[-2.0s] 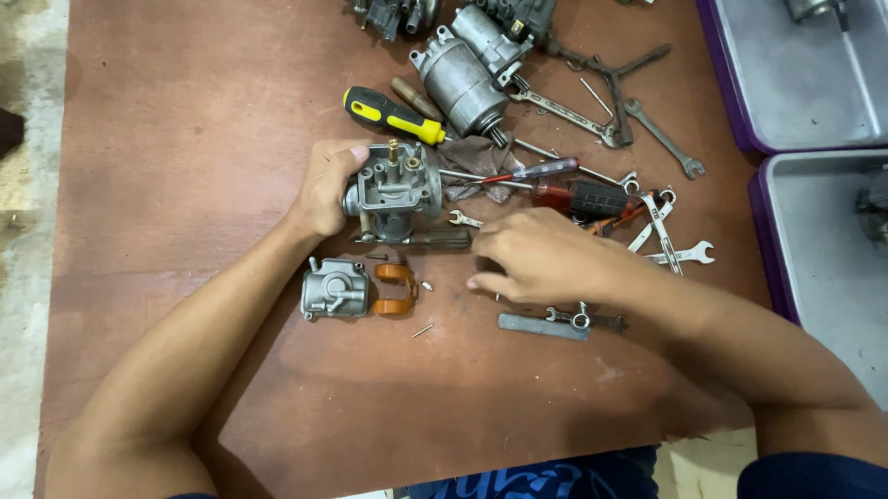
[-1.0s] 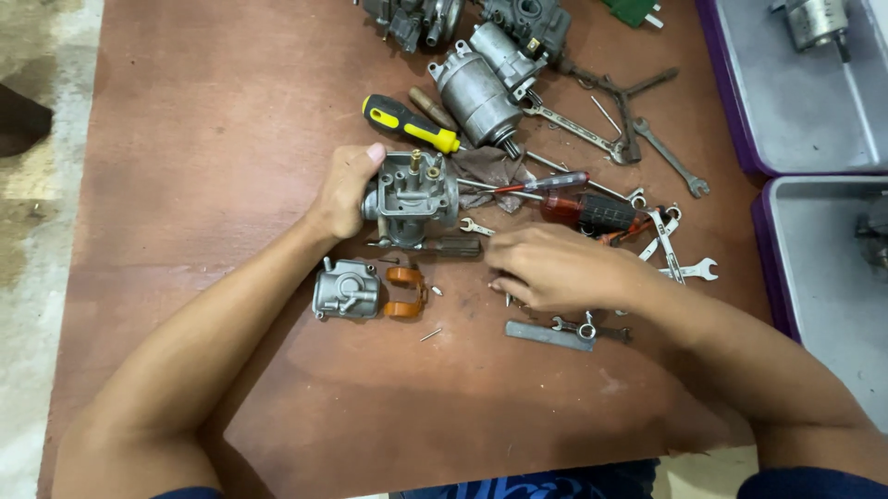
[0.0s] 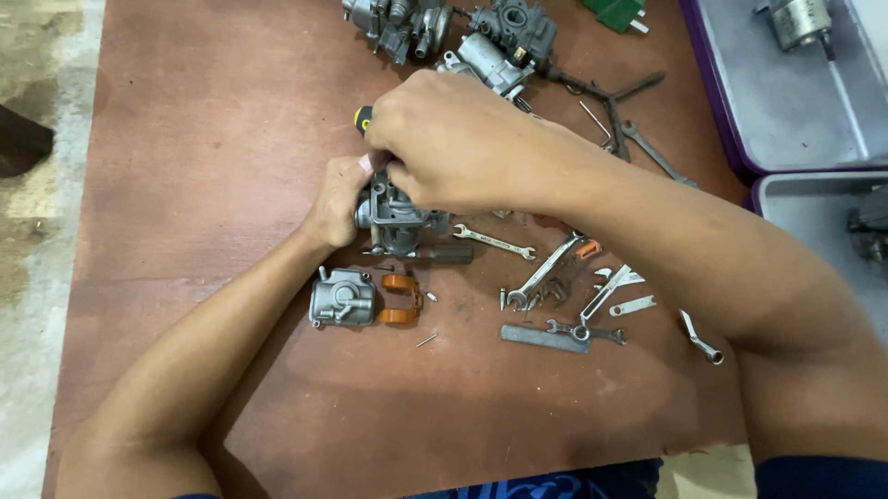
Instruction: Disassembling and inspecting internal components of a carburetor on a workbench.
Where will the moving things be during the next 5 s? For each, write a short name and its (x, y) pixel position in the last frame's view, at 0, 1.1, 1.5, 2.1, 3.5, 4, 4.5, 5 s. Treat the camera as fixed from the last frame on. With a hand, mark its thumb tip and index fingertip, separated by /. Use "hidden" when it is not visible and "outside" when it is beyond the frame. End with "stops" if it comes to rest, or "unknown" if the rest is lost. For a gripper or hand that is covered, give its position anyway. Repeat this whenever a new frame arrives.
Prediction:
grey metal carburetor body: (400, 212) (397, 215) (396, 217) (395, 220) (400, 231) stops
left hand: (370, 163)/(379, 193) (370, 162)/(371, 197) (369, 162)/(376, 194) (366, 169)/(381, 192) (369, 190)/(387, 195) (386, 188)/(391, 203) stops
right hand: (405, 161)/(413, 161) (409, 169)/(423, 172) (400, 176)/(420, 169) (407, 177)/(414, 174) (443, 181)/(438, 189) (453, 198)/(432, 187) (439, 184)/(446, 185) (437, 193)/(442, 187)

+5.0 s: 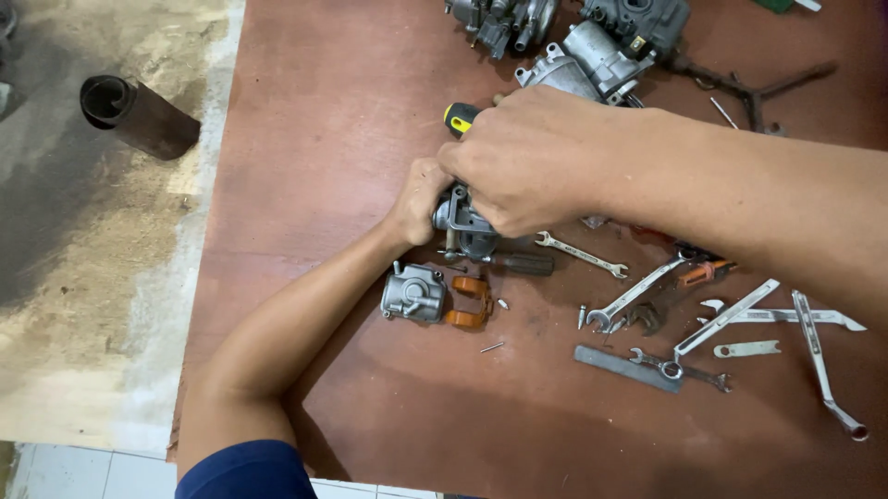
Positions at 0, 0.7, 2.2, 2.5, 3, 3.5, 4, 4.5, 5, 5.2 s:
grey metal carburetor body: (466, 219) (477, 211) (482, 204) (484, 203) (473, 217) (473, 216) (473, 220) (473, 217) (482, 195) (479, 197)
small screwdriver with red and clear handle: hidden (671, 191) (599, 165) (557, 101) (509, 13) (500, 12) (484, 25) (492, 24) (721, 37) (715, 160)
left hand: (451, 171)/(458, 192) (454, 163)/(459, 197) (452, 165)/(457, 197) (451, 166)/(456, 198) (452, 162)/(455, 198) (449, 161)/(453, 198) (446, 164)/(444, 191) (440, 156)/(454, 188) (449, 161)/(464, 186) (453, 162)/(458, 194)
right hand: (489, 183)/(497, 176) (473, 181)/(476, 171) (590, 163)/(576, 156) (561, 105)/(531, 115) (473, 150)/(473, 152) (481, 148)/(483, 156) (470, 160)/(484, 161) (468, 153)/(494, 155) (580, 116)/(554, 91) (615, 173)/(592, 165)

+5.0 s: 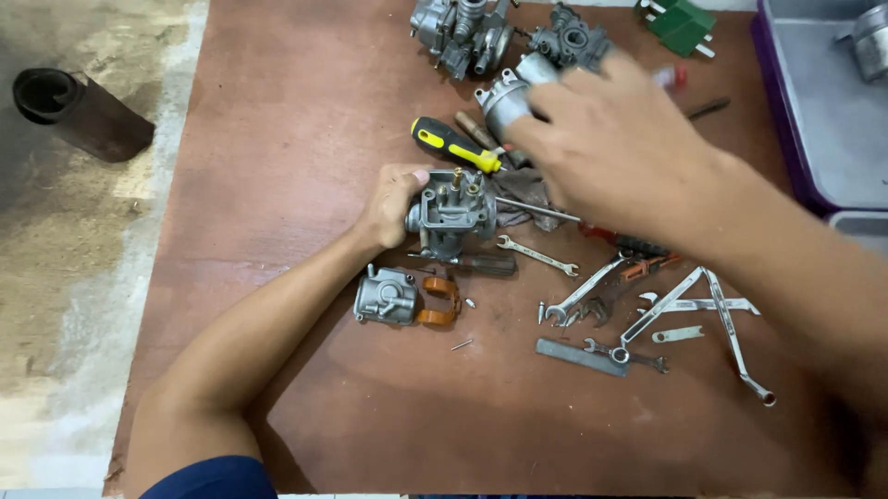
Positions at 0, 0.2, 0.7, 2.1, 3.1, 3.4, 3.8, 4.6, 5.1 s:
grey metal carburetor body: (452, 211) (453, 210) (461, 211) (455, 210) (467, 200) (473, 198) (474, 196) (485, 192) (471, 191)
orange carburetor float: (438, 301) (438, 301) (438, 301) (438, 301) (481, 267) (488, 271) (494, 266) (511, 259) (517, 257)
small screwdriver with red and clear handle: (663, 79) (650, 179) hidden (589, 208) stops
left hand: (422, 179)/(435, 202) (429, 179)/(432, 209) (430, 179)/(435, 205) (430, 179)/(432, 207) (439, 171)/(449, 194) (437, 171)/(443, 198) (444, 171)/(444, 199) (443, 155)/(429, 187) (420, 137)/(430, 158)
right hand: (549, 138)/(528, 117) (570, 191)/(549, 185) (552, 205)/(545, 187) (474, 328)/(485, 298) (504, 285)/(507, 268) (508, 289)/(515, 273) (513, 282)/(519, 267) (517, 270)/(532, 255) (521, 266)/(532, 255)

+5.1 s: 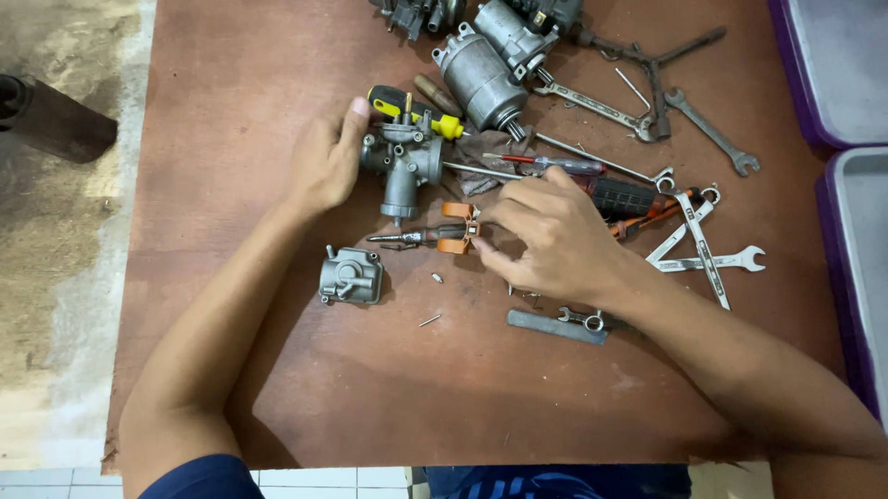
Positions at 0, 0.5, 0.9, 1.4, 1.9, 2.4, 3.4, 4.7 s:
orange carburetor float: (457, 227) (453, 223) (452, 221) (453, 213) (454, 192) (444, 141) (452, 162) (466, 180)
small silver float needle valve: (437, 277) (437, 277) (437, 277) (437, 277) (437, 277) (449, 249) (480, 173) (483, 178)
left hand: (359, 102)/(382, 123) (346, 99)/(367, 89) (444, 268)/(469, 185) (452, 253)/(472, 177) (444, 225)/(470, 149) (446, 180)/(458, 82) (450, 202)/(470, 111) (464, 214)/(487, 132)
right hand: (472, 235)/(484, 223) (481, 229)/(479, 215) (473, 225)/(480, 211) (476, 215)/(481, 203) (484, 191)/(488, 156) (445, 272)/(456, 274) (497, 183)/(506, 174) (486, 181)/(495, 168)

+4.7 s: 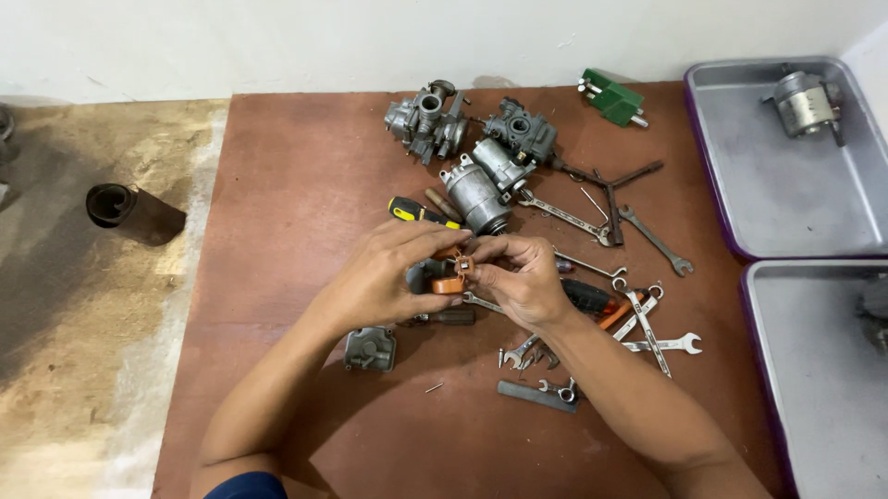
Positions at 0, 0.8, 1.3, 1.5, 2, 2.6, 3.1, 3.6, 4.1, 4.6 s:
grey metal carburetor body: (420, 276) (420, 276) (420, 276) (420, 276) (420, 276) (415, 257) (417, 256) (418, 254) (420, 255) (425, 260)
orange carburetor float: (450, 272) (449, 273) (451, 273) (452, 272) (447, 266) (465, 218) (466, 220) (462, 218) stops
left hand: (448, 298)/(464, 238) (451, 302)/(462, 235) (452, 303)/(463, 237) (451, 299)/(462, 235) (450, 301)/(457, 222) (414, 273)/(392, 203) (409, 272)/(394, 193) (415, 273)/(409, 205) (414, 272)/(413, 223) (410, 280)/(420, 230)
right hand: (466, 272)/(474, 261) (464, 278)/(477, 266) (459, 279)/(467, 268) (465, 270)/(467, 258) (475, 262)/(467, 258) (494, 223)/(490, 214) (493, 222)/(489, 213) (490, 221)/(485, 213) (485, 220)/(483, 212) (481, 222)/(483, 213)

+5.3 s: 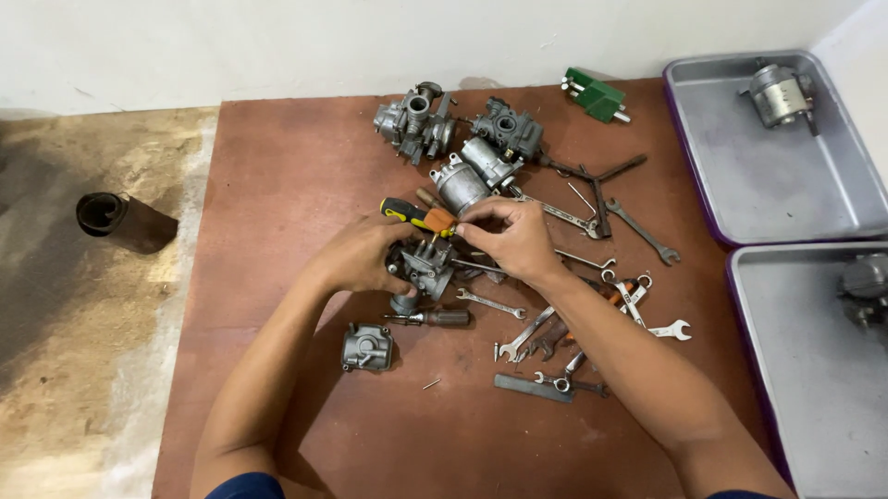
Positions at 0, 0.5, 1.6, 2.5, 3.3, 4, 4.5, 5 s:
grey metal carburetor body: (422, 268) (420, 270) (422, 275) (415, 270) (410, 250) (412, 242) (409, 249) (399, 261)
orange carburetor float: (438, 220) (433, 234) (433, 249) (432, 243) (420, 225) (419, 223) (415, 233) (403, 256)
left hand: (404, 295)/(412, 245) (402, 292)/(405, 245) (404, 297)/(406, 239) (400, 284)/(392, 238) (397, 265)/(369, 227) (403, 260)/(367, 230) (394, 272)/(398, 201) (390, 310)/(411, 223)
right hand: (459, 232)/(462, 223) (454, 245)/(455, 238) (457, 255)/(455, 247) (457, 255)/(454, 248) (445, 229)/(439, 227) (434, 236)/(434, 222) (435, 245)/(433, 239) (423, 265)/(421, 262)

